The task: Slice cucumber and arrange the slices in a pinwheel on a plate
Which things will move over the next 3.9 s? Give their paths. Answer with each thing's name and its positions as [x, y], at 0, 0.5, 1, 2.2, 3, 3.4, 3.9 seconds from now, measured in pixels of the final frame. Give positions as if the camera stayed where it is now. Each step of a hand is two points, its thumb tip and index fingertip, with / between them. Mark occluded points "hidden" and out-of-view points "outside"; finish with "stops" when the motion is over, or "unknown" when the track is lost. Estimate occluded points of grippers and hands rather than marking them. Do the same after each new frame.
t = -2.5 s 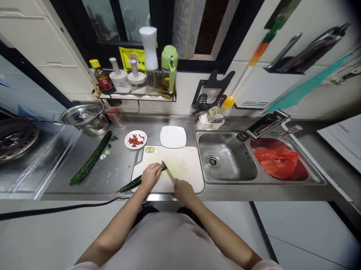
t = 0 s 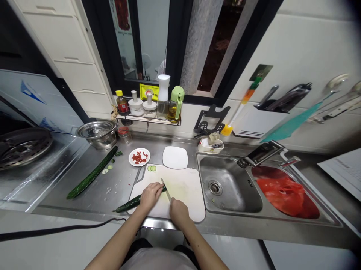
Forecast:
kitchen knife with black handle: [169, 196] [168, 194] [171, 200] [168, 193] [173, 195] [176, 194] [178, 194]
left hand: [161, 188]/[164, 185] [161, 188]/[164, 186] [161, 188]/[164, 185] [161, 188]/[164, 186] [161, 188]/[162, 183] [150, 185]/[152, 181] [152, 180]/[152, 176]
right hand: [175, 205]/[172, 203] [173, 201]/[170, 200] [176, 208]/[173, 207] [172, 198]/[170, 198] [177, 200]/[176, 200] [179, 199]/[178, 196] [181, 202]/[181, 191]

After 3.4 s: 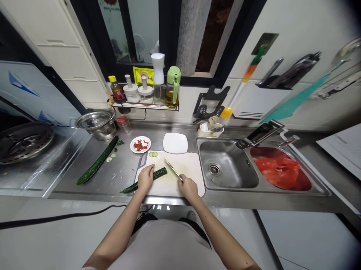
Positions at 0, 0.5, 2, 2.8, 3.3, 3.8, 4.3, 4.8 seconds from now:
kitchen knife with black handle: [178, 175] [180, 175] [185, 175] [186, 174] [185, 173] [186, 170] [182, 171] [171, 172]
thin cucumber slice: [170, 165] [169, 165] [158, 154] stops
left hand: [153, 169]/[155, 165] [154, 165]/[155, 161] [156, 154]/[155, 151] [158, 154]/[157, 153] [159, 156]/[157, 153] [158, 163]/[157, 161] [162, 171]/[162, 169] [163, 171]/[165, 169]
right hand: [180, 179]/[180, 177] [183, 182]/[182, 172] [190, 182]/[189, 174] [191, 181]/[189, 173] [191, 180]/[189, 173] [190, 176]/[189, 174] [184, 176]/[183, 174] [175, 178]/[174, 176]

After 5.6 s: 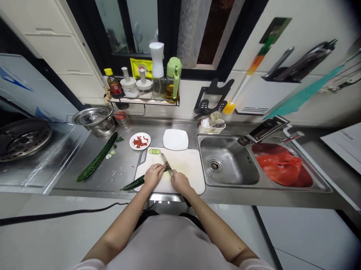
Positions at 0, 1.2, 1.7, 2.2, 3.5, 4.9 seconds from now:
kitchen knife with black handle: [170, 170] [171, 174] [173, 178] [171, 176] stops
right hand: [174, 176]/[173, 174] [176, 180]/[174, 179] [179, 186]/[176, 184] [176, 182]/[174, 181] [175, 181]/[172, 179] [176, 183]/[174, 182]

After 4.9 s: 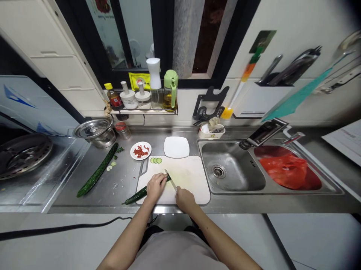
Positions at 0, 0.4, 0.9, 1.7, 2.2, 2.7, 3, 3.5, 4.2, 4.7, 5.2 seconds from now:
kitchen knife with black handle: [174, 184] [171, 181] [176, 179] [182, 180] [185, 186] [191, 183] [192, 182] [190, 182] [188, 176] [176, 177] [175, 181]
thin cucumber slice: hidden hidden hidden [168, 169] [168, 173] [161, 162] stops
left hand: [166, 178]/[168, 176] [166, 178]/[168, 176] [166, 178]/[168, 176] [165, 171]/[160, 163] [165, 172]/[165, 172] [158, 162]/[159, 161] [159, 160]/[160, 158] [161, 160]/[160, 159] [156, 172]/[156, 170] [163, 174]/[164, 173] [166, 179]/[167, 177]
right hand: [179, 193]/[177, 191] [177, 188]/[175, 186] [181, 184]/[179, 184] [186, 189]/[184, 177] [192, 194]/[188, 183] [197, 192]/[194, 182] [198, 192]/[195, 182] [196, 191]/[194, 182] [191, 182]/[190, 182] [179, 182]/[178, 181] [179, 186]/[178, 185]

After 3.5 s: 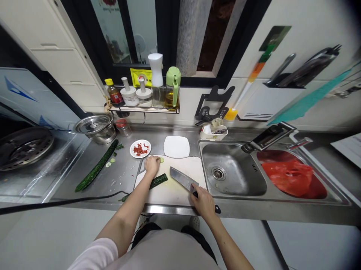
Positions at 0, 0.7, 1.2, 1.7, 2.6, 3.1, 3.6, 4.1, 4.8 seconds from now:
kitchen knife with black handle: [188, 184] [187, 178] [174, 178] [173, 182] [171, 183] [174, 188] [173, 187] stops
left hand: [160, 159]/[160, 159] [154, 171]/[155, 170] [161, 174]/[162, 173] [164, 180]/[165, 177] stops
right hand: [194, 194]/[192, 184] [189, 184]/[188, 184] [177, 183]/[176, 182] [177, 187]/[176, 186] [176, 189]/[174, 188] [180, 198]/[178, 197] [179, 196]/[176, 194] stops

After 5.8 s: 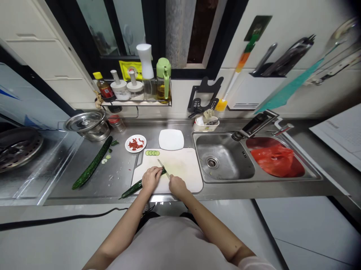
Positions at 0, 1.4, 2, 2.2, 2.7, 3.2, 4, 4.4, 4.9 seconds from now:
kitchen knife with black handle: [168, 175] [166, 171] [167, 172] [166, 171] [169, 167] [175, 172] [179, 173] [182, 172] [185, 172]
thin cucumber slice: hidden hidden hidden hidden hidden [166, 164] [165, 162] [159, 154] [161, 153]
left hand: [161, 170]/[163, 168] [161, 170]/[163, 168] [161, 170]/[163, 168] [161, 170]/[163, 168] [161, 170]/[163, 168] [156, 167]/[158, 164] [162, 162]/[162, 160] [157, 153]/[157, 152] [158, 152]/[158, 152]
right hand: [173, 182]/[171, 180] [171, 177]/[169, 176] [173, 179]/[171, 179] [171, 178]/[169, 177] [173, 171]/[172, 171] [179, 178]/[177, 172] [183, 181]/[181, 171] [187, 180]/[186, 171] [190, 181]/[188, 172]

